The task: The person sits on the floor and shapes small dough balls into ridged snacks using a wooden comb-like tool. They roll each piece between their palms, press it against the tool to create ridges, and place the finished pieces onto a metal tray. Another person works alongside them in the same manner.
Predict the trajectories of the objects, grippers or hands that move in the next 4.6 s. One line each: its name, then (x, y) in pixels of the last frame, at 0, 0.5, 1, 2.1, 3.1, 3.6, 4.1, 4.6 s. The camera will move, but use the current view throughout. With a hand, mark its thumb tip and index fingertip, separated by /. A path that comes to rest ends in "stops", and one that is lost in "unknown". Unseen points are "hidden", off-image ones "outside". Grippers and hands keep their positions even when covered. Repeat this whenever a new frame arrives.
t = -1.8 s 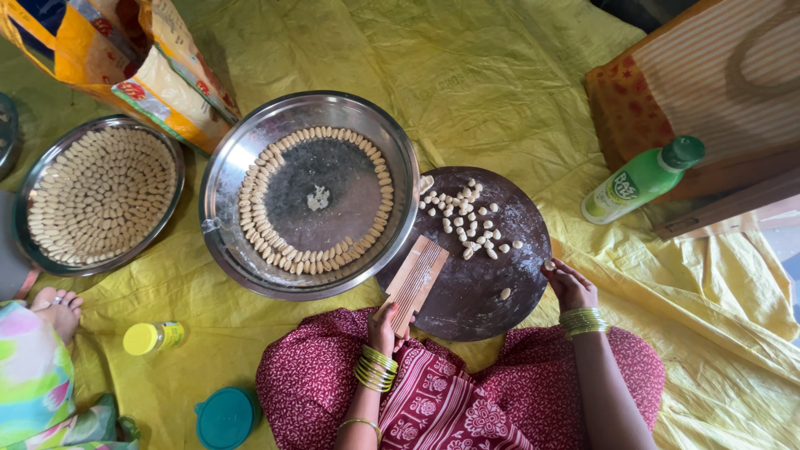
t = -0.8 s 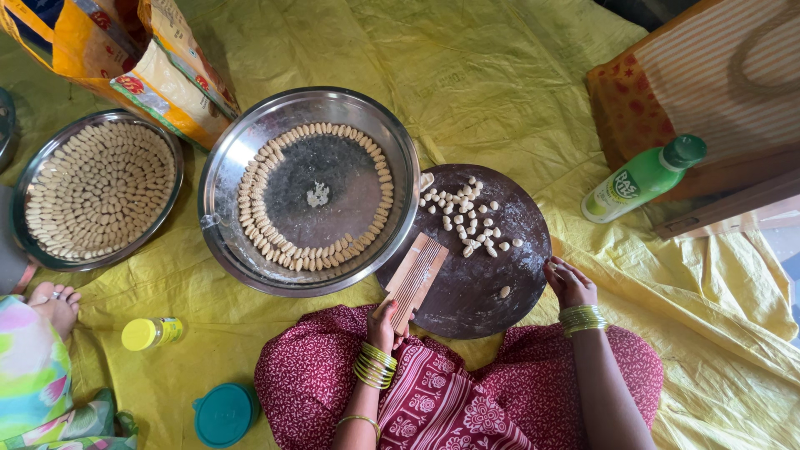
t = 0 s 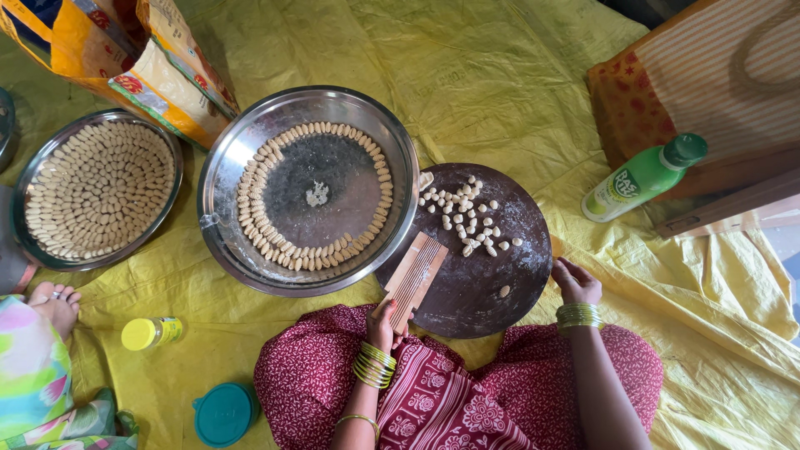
small dough piece: hidden hidden hidden (571, 265) (548, 269) (507, 276) (465, 283) (421, 290)
left hand: (391, 299)/(408, 313) (392, 298)/(407, 313) (391, 298)/(407, 313) (389, 299)/(406, 312) (390, 299)/(406, 314) (401, 295)/(419, 312) (410, 295)/(425, 302) (409, 294)/(424, 299)
right hand: (558, 265)/(562, 260) (557, 269)/(561, 263) (556, 267)/(561, 263) (573, 263)/(573, 251) (554, 267)/(548, 263) (526, 271)/(524, 266) (446, 277)/(443, 273) (424, 290)/(433, 284)

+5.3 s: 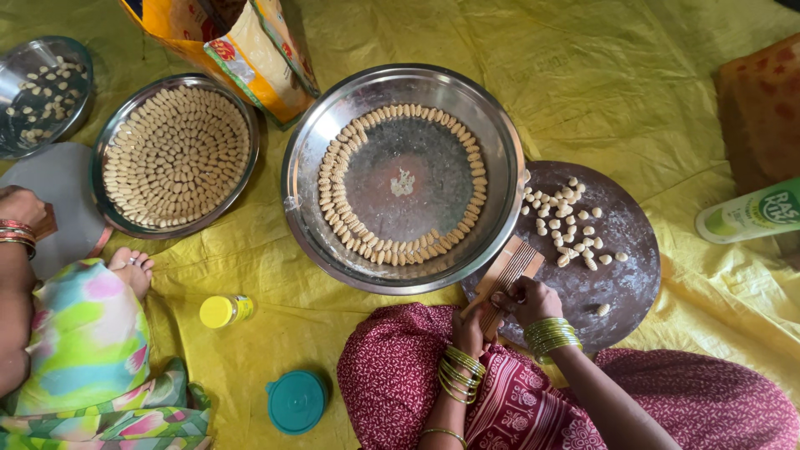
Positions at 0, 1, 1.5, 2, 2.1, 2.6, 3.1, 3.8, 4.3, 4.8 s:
wooden comb: (505, 283) (502, 288) (512, 293) (517, 293) (515, 297) (497, 293) (489, 289) (486, 288) (478, 283) (481, 284)
small dough piece: (498, 297) (501, 289) (515, 291) hidden hidden hidden (536, 274) stops
small dough piece: (620, 256) (620, 256) (620, 256) (620, 256) (620, 256) (620, 256) (620, 256) (651, 278) (675, 295) (668, 296)
left hand: (480, 304)/(480, 307) (478, 305)/(490, 313) (491, 312)/(502, 314) (497, 308)/(504, 309) (501, 307)/(505, 306) (473, 315)/(483, 322) (465, 314)/(478, 320) (465, 312)/(477, 317) (456, 309)/(468, 316) (459, 308)/(471, 317)
right hand: (497, 298)/(516, 298) (512, 286)/(520, 287) (525, 278)/(523, 281) (521, 291)/(539, 286) (520, 293)/(539, 283) (621, 276)/(607, 282) (614, 272)/(615, 271) (631, 297)/(636, 293) (661, 289)/(653, 278) (664, 288)/(646, 275)

